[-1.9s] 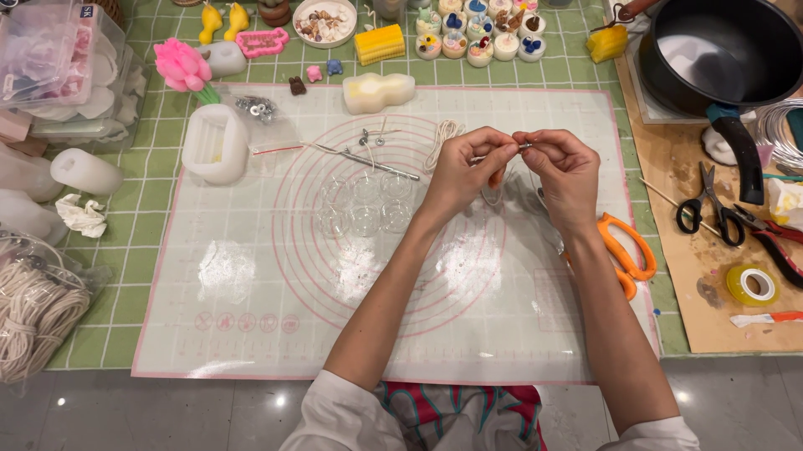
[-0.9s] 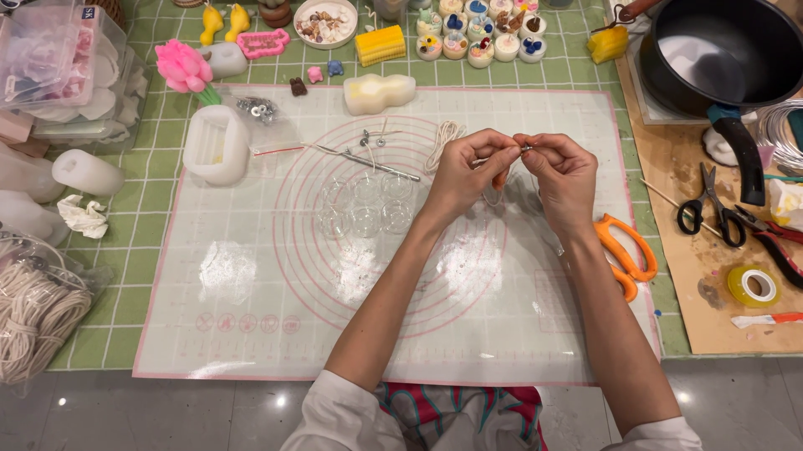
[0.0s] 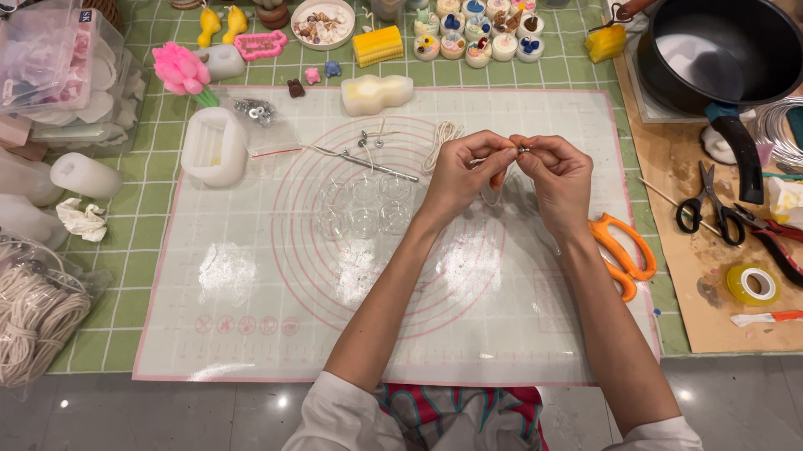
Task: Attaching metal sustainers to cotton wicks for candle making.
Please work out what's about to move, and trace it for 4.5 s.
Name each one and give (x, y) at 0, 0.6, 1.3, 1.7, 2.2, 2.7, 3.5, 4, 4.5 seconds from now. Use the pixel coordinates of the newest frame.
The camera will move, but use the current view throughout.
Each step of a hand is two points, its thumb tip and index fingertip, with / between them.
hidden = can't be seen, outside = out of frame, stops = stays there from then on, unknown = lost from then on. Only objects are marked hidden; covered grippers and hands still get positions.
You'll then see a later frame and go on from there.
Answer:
short white cotton wick: (492, 157) (489, 157) (506, 156) (522, 163) (503, 190) (510, 185) (492, 174) (491, 167) (479, 166)
small round metal wick sustainer: (523, 149) (518, 151) (516, 149) (527, 147) (496, 171) (497, 171) (491, 170) (493, 166) (484, 168)
left hand: (512, 153)/(516, 155) (508, 154)/(511, 157) (503, 155)/(516, 159) (485, 144)/(493, 143) (495, 165)/(492, 169) (498, 156)/(492, 166) (486, 161)/(489, 162) (484, 164)/(491, 158) (476, 166)/(478, 165)
right hand: (521, 156)/(525, 143) (515, 158)/(518, 144) (517, 152)/(505, 139) (537, 149)/(515, 146) (506, 166)/(483, 178) (507, 165)/(493, 177) (504, 168)/(483, 176) (507, 163)/(487, 176) (495, 163)/(477, 175)

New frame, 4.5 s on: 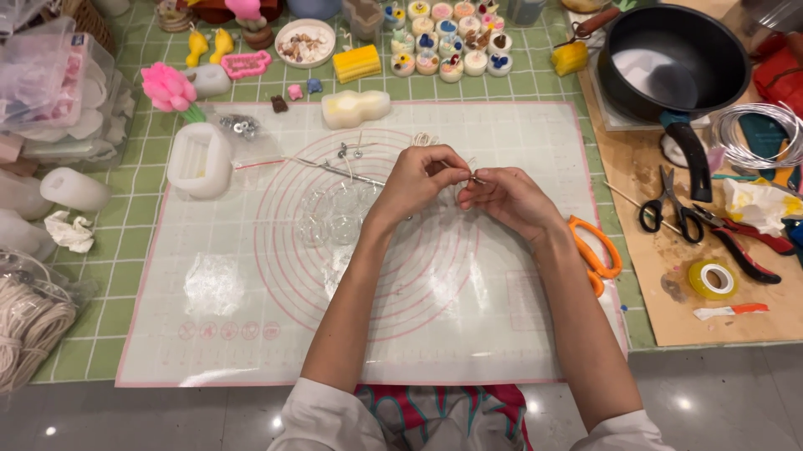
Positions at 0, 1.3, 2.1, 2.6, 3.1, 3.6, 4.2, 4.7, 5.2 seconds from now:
left hand: (465, 175)/(467, 174) (471, 168)/(475, 170) (476, 166)/(480, 169) (476, 162)/(478, 168) (476, 161)/(479, 166) (476, 161)/(479, 165) (595, 56)/(586, 47) (664, 62)/(668, 50) (661, 58)/(668, 49)
right hand: (483, 172)/(467, 184) (480, 171)/(467, 181) (488, 165)/(474, 176) (487, 165)/(474, 178) (489, 164)/(472, 175) (489, 163)/(473, 176) (534, 131)/(498, 136) (525, 125)/(501, 123) (503, 133)/(486, 133)

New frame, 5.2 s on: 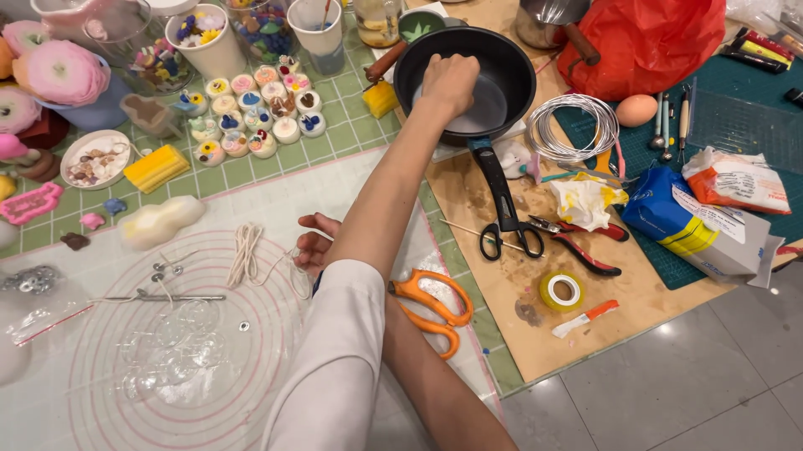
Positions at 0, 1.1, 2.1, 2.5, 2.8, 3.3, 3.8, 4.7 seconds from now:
short white cotton wick: hidden (197, 331) (226, 317) (223, 317) (223, 317) (226, 317) (215, 315) (217, 318)
small round metal wick sustainer: hidden (201, 313) (237, 303) (236, 305) (236, 304) (238, 304) (227, 304) (230, 307)
left hand: (460, 95)/(463, 87) (181, 324)/(195, 315) (218, 310)/(236, 299) (218, 310)/(237, 299) (218, 311)/(235, 300) (217, 313)/(234, 302) (203, 316)/(224, 308) (204, 319)/(223, 311)
right hand: (323, 219)/(306, 224) (208, 322)/(193, 309) (238, 302)/(224, 304) (235, 303)/(220, 309) (237, 301)/(220, 307) (238, 298)/(223, 300) (229, 301)/(221, 284) (232, 304)/(215, 304)

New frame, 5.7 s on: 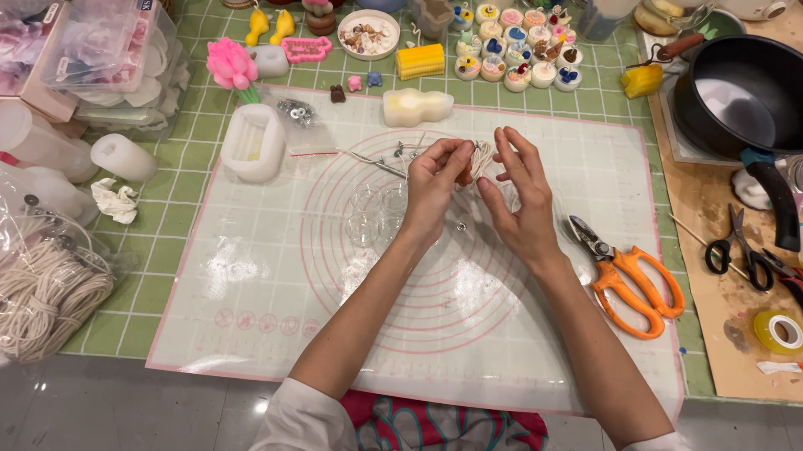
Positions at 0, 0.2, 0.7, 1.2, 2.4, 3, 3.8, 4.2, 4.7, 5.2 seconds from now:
small round metal wick sustainer: (476, 145) (477, 147) (478, 148) (472, 147) (399, 139) stops
short white cotton wick: hidden hidden hidden hidden (518, 182) (518, 182) hidden hidden hidden (547, 222)
left hand: (466, 147)/(473, 150) (466, 148)/(473, 149) (467, 148)/(474, 150) (461, 145)/(471, 153) (374, 127)/(375, 114) (524, 222)/(529, 216) (531, 227)/(543, 211) (524, 219)/(534, 206) (531, 220)/(530, 215) (547, 213)/(555, 207)
right hand: (481, 181)/(496, 132) (475, 186)/(481, 141) (475, 186)/(482, 141) (509, 164)/(504, 156) (681, 147)/(687, 139) (686, 145)/(686, 141) (718, 201)/(727, 196) (691, 223)/(710, 228) (596, 208)/(590, 197) (560, 205)/(547, 194)

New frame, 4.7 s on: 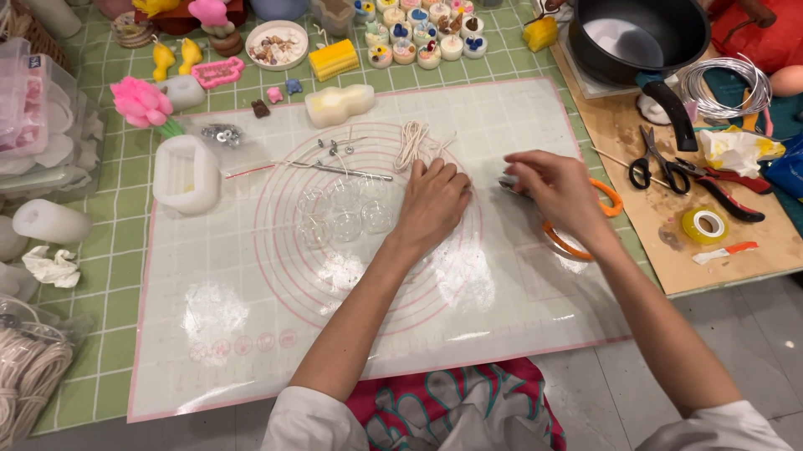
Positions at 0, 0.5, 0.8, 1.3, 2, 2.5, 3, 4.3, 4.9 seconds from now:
short white cotton wick: hidden (478, 191) (483, 182) (470, 176) (414, 142) (419, 154) (427, 154) (379, 136) (378, 129)
small round metal wick sustainer: (408, 213) (408, 213) (408, 213) (408, 213) (408, 213) (408, 213) (408, 213) (408, 213) (430, 169)
orange-handled scissors: (563, 207) (563, 207) (563, 207) (563, 207) (563, 207) (555, 204) (501, 216) (558, 188) (561, 180)
left hand: (464, 193)/(462, 188) (476, 183)/(482, 175) (483, 197)/(487, 179) (474, 179)/(479, 185) (435, 149)/(437, 144) (431, 153)/(434, 148) (440, 151)/(439, 151) (395, 135)/(402, 130) (393, 130)/(407, 127)
right hand: (518, 167)/(511, 159) (484, 172)/(471, 165) (492, 164)/(480, 167) (484, 169)/(485, 162) (555, 225)/(560, 165) (561, 220)/(550, 195) (540, 174)/(471, 228) (543, 206)/(565, 169) (418, 213)/(418, 205)

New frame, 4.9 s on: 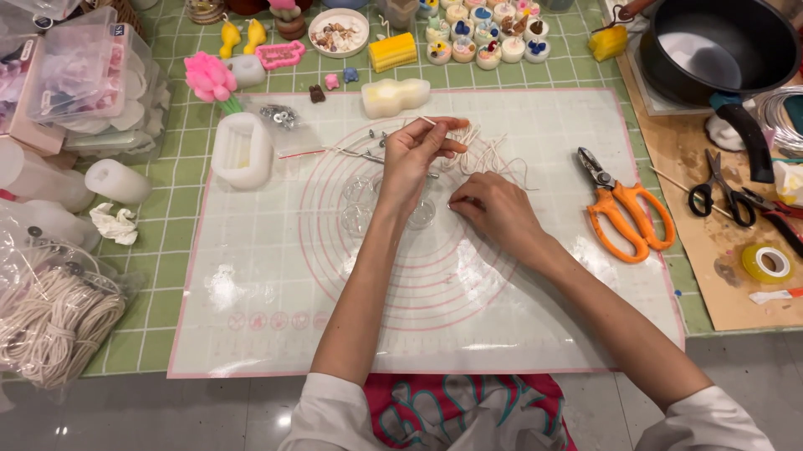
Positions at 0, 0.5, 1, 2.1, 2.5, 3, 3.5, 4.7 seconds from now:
short white cotton wick: (427, 121) (433, 121) hidden (537, 101) (542, 114) (536, 113) (537, 112) (510, 164)
small round metal wick sustainer: (477, 165) (500, 132) hidden (560, 103) (552, 112) (544, 110) (547, 109) (499, 148)
left hand: (442, 123)/(456, 121) (442, 123)/(445, 113) (611, 37)/(617, 38) (546, 102)/(547, 96) (538, 122)/(532, 119) (534, 120)/(530, 119) (534, 117)/(536, 115) (503, 134)/(502, 140)
right hand: (457, 209)/(457, 201) (509, 134)/(500, 133) (526, 127)/(513, 121) (571, 106)/(563, 95) (563, 117)/(557, 104) (553, 115)/(546, 101) (553, 114)/(544, 103) (508, 144)/(494, 149)

